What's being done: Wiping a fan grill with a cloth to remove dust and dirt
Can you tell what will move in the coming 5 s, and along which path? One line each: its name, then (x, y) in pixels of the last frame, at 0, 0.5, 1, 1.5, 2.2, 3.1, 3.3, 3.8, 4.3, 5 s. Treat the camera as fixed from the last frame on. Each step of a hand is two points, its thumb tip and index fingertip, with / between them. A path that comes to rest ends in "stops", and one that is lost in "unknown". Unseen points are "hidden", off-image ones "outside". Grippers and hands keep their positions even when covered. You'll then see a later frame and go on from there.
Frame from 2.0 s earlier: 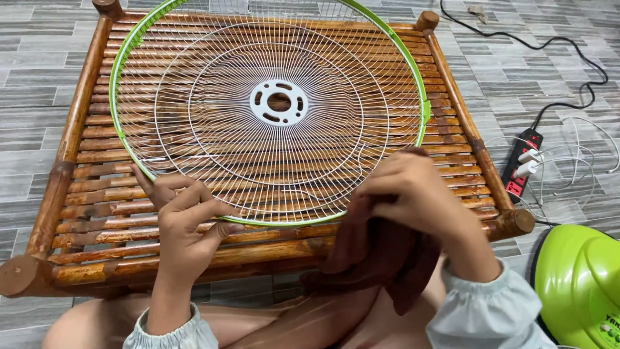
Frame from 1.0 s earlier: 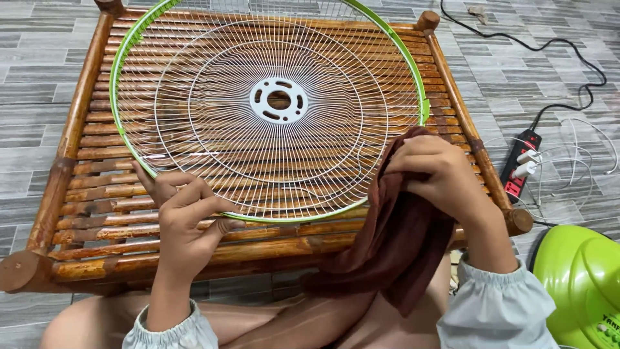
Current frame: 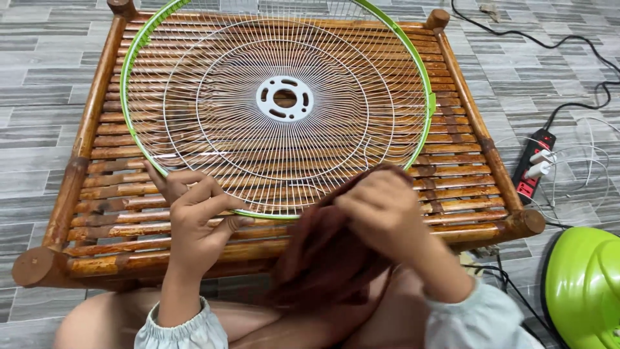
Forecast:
dark brown cloth: (334, 242) (385, 239) (348, 243) (357, 232) (343, 247) (308, 256) (343, 250) (330, 251) (361, 243) (354, 248)
left hand: (255, 216)/(249, 212) (258, 218)/(249, 211) (251, 215)/(245, 208) (236, 205)/(245, 195) (265, 218)/(254, 214) (263, 216)/(251, 214) (268, 217)/(255, 214) (275, 217)/(259, 214) (270, 219)/(254, 214) (270, 216)/(255, 213)
right hand: (346, 203)/(342, 198) (377, 203)/(366, 188) (355, 203)/(347, 195) (352, 195)/(346, 188) (342, 205)/(341, 197) (297, 216)/(300, 210) (352, 208)/(346, 200) (303, 212)/(302, 208) (364, 201)/(362, 192) (362, 202)/(358, 192)

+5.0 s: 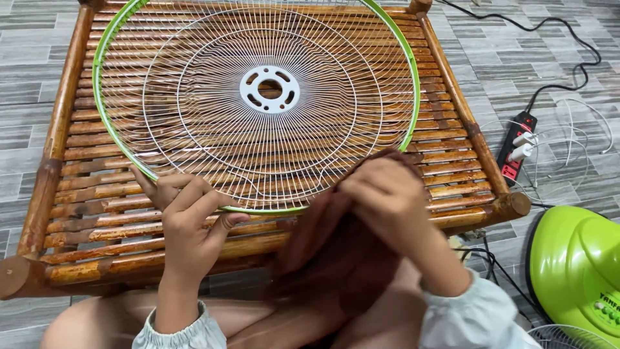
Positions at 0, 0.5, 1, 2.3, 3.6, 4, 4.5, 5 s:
dark brown cloth: (341, 242) (309, 245) (361, 235) (370, 238) (353, 243) (342, 251) (331, 247) (315, 257)
left hand: (254, 213)/(239, 211) (254, 213)/(241, 210) (256, 212)/(241, 212) (234, 209)/(226, 201) (242, 215)/(233, 208) (239, 215)/(232, 209) (238, 211)/(237, 209) (243, 214)/(238, 210)
right hand: (349, 195)/(344, 185) (282, 211)/(280, 197) (362, 186)/(356, 179) (377, 188)/(364, 178) (350, 202)/(337, 192) (345, 206)/(328, 197) (297, 212)/(293, 205) (301, 212)/(297, 205)

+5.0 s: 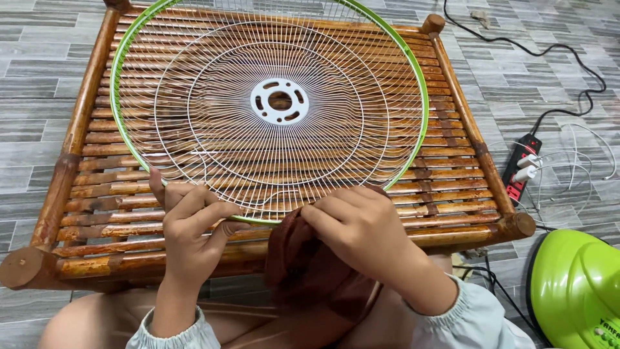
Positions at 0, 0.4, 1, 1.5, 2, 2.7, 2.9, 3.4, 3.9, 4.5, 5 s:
white wire fan grill with green rim: (280, 101) (282, 101) (280, 101) (280, 99) (280, 100) (284, 103) stops
dark brown cloth: (320, 262) (293, 255) (359, 249) (359, 250) (365, 247) (381, 239) (397, 237) (381, 241) (344, 253) (333, 255) (331, 254)
left hand: (249, 216)/(246, 212) (247, 210)/(238, 211) (246, 216)/(242, 211) (245, 216)/(241, 212) (241, 215)/(240, 213) (237, 215)/(234, 213) (235, 218)/(229, 209) (228, 215)/(223, 208) (231, 211)/(226, 208) (233, 212)/(231, 210) (229, 211)/(225, 208)
right hand: (308, 217)/(305, 210) (254, 212)/(259, 210) (342, 210)/(332, 202) (362, 205)/(352, 198) (366, 207)/(355, 200) (389, 198)/(377, 190) (401, 189)/(393, 179) (379, 209)/(370, 201) (338, 222)/(333, 207) (337, 218)/(326, 207) (325, 217)/(320, 212)

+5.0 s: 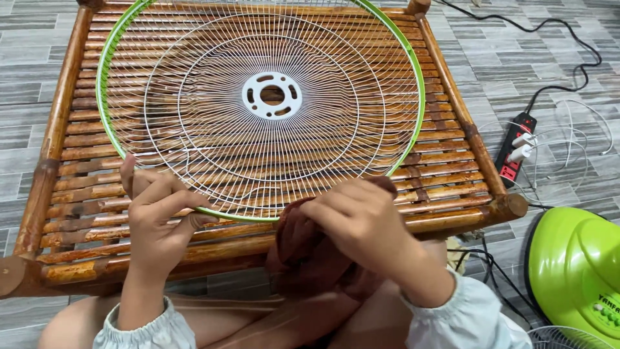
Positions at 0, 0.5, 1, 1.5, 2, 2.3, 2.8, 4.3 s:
dark brown cloth: (322, 247) (355, 242) (354, 239) (352, 243) (355, 241) (338, 241) (331, 248) (356, 241)
left hand: (217, 209)/(212, 207) (216, 211)/(211, 206) (197, 209)/(195, 206) (191, 204)/(192, 204) (216, 219)/(214, 196) (244, 217)/(236, 206) (238, 216)/(228, 214) (239, 217)/(232, 214)
right hand: (313, 210)/(308, 205) (375, 195)/(362, 183) (364, 189)/(356, 185) (351, 194)/(344, 192) (358, 192)/(345, 184) (330, 206)/(319, 196) (333, 198)/(329, 197) (350, 211)/(343, 185)

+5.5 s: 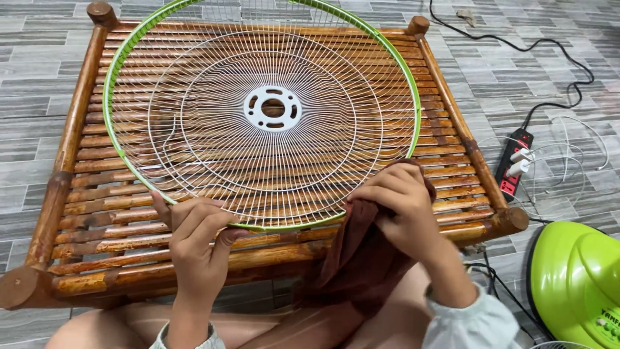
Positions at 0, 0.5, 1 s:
dark brown cloth: (366, 247) (301, 262) (365, 251)
right hand: (370, 214)/(351, 200) (278, 225)/(275, 215) (372, 198)/(363, 192)

